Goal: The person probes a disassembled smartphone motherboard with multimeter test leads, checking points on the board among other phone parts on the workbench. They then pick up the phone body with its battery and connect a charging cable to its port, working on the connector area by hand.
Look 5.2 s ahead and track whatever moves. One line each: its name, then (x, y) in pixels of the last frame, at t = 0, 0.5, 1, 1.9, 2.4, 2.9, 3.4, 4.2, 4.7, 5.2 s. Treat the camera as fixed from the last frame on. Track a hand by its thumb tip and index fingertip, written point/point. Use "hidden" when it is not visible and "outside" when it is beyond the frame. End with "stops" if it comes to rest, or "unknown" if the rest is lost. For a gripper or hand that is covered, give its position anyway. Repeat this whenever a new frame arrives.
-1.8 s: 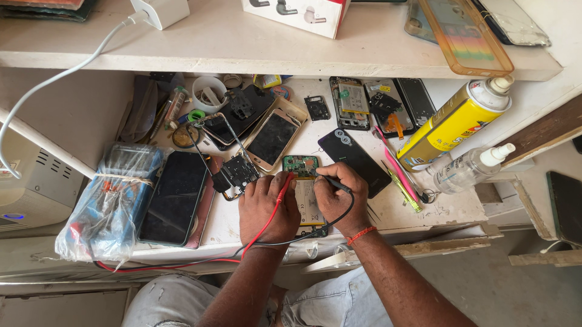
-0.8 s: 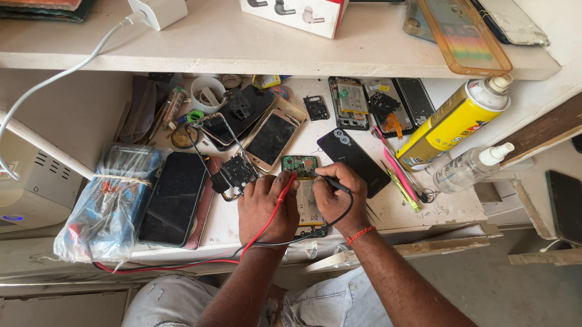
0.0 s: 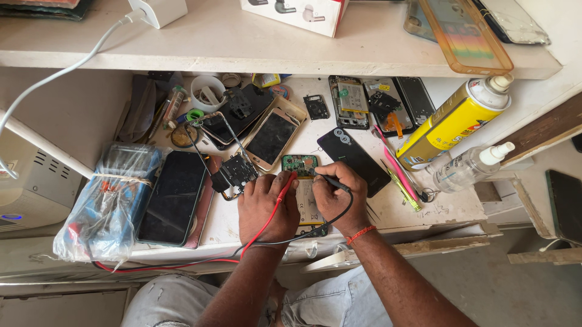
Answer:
red multimeter probe: (286, 188) (286, 189) (287, 188) (259, 186) (280, 187) (294, 193) (287, 192) (288, 194) (289, 197) (296, 200)
black multimeter probe: (336, 183) (335, 183) (335, 184) (338, 189) (309, 200) (290, 213) (283, 211) (281, 215) (284, 218) hidden
silver metal tweezers: (372, 212) (372, 212) (372, 212) (372, 212) (372, 212) (372, 212) (355, 191) (368, 154) (347, 173) (346, 178)
left hand: (295, 185)/(288, 172) (295, 186)/(288, 174) (295, 186)/(288, 174) (279, 183)/(277, 185) (293, 198)/(282, 174) (306, 210)/(292, 170) (293, 192)/(286, 164) (297, 192)/(290, 173) (298, 194)/(292, 178) (302, 197)/(292, 178)
right hand: (320, 177)/(319, 172) (320, 178)/(319, 173) (319, 178)/(319, 173) (324, 176)/(324, 169) (307, 191)/(297, 168) (306, 191)/(306, 181) (343, 189)/(348, 179) (351, 174)/(356, 163) (327, 174)/(331, 170) (326, 180)/(325, 173)

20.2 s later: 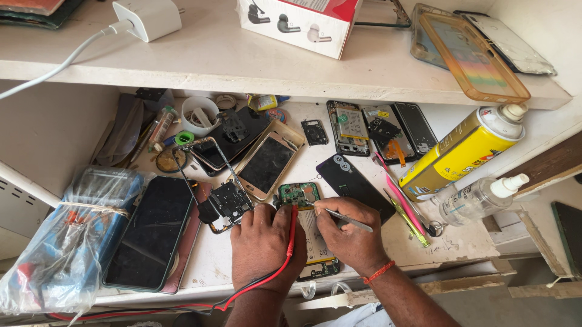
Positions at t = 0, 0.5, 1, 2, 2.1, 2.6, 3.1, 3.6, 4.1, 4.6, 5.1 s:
silver metal tweezers: (343, 217) (343, 218) (345, 217) (347, 213) (345, 212) (346, 212) (345, 212) (345, 213) (345, 212) (353, 211) (345, 213)
right hand: (320, 212)/(319, 204) (321, 212)/(319, 204) (321, 211)/(318, 205) (322, 209)/(319, 204) (321, 210)/(319, 204) (321, 209)/(319, 204) (322, 209)/(319, 204) (320, 209)/(318, 204) (321, 209)/(318, 203) (324, 206)/(323, 200) (327, 203)/(327, 192)

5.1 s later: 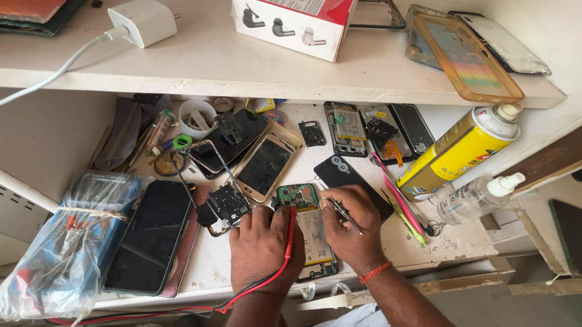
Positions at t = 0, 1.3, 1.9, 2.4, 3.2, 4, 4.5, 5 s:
red multimeter probe: (291, 233) (301, 251) (335, 214) (368, 192) (341, 207) (304, 230) (296, 226) (284, 221)
black multimeter probe: hidden hidden hidden (271, 231) (283, 237) (293, 259) (308, 232) (355, 206)
silver metal tweezers: (344, 213) (339, 189) stops
left hand: (295, 228)/(284, 204) (303, 240)/(288, 201) (291, 227)/(278, 202) (291, 222)/(283, 215) (301, 228)/(288, 217) (308, 245)/(301, 208) (297, 242)/(297, 212) (290, 227)/(284, 201)
right hand: (327, 204)/(326, 193) (312, 227)/(302, 215) (320, 205)/(323, 197) (355, 194)/(341, 184) (321, 208)/(320, 199) (315, 219)/(311, 200) (321, 218)/(316, 207) (336, 201)/(334, 192)

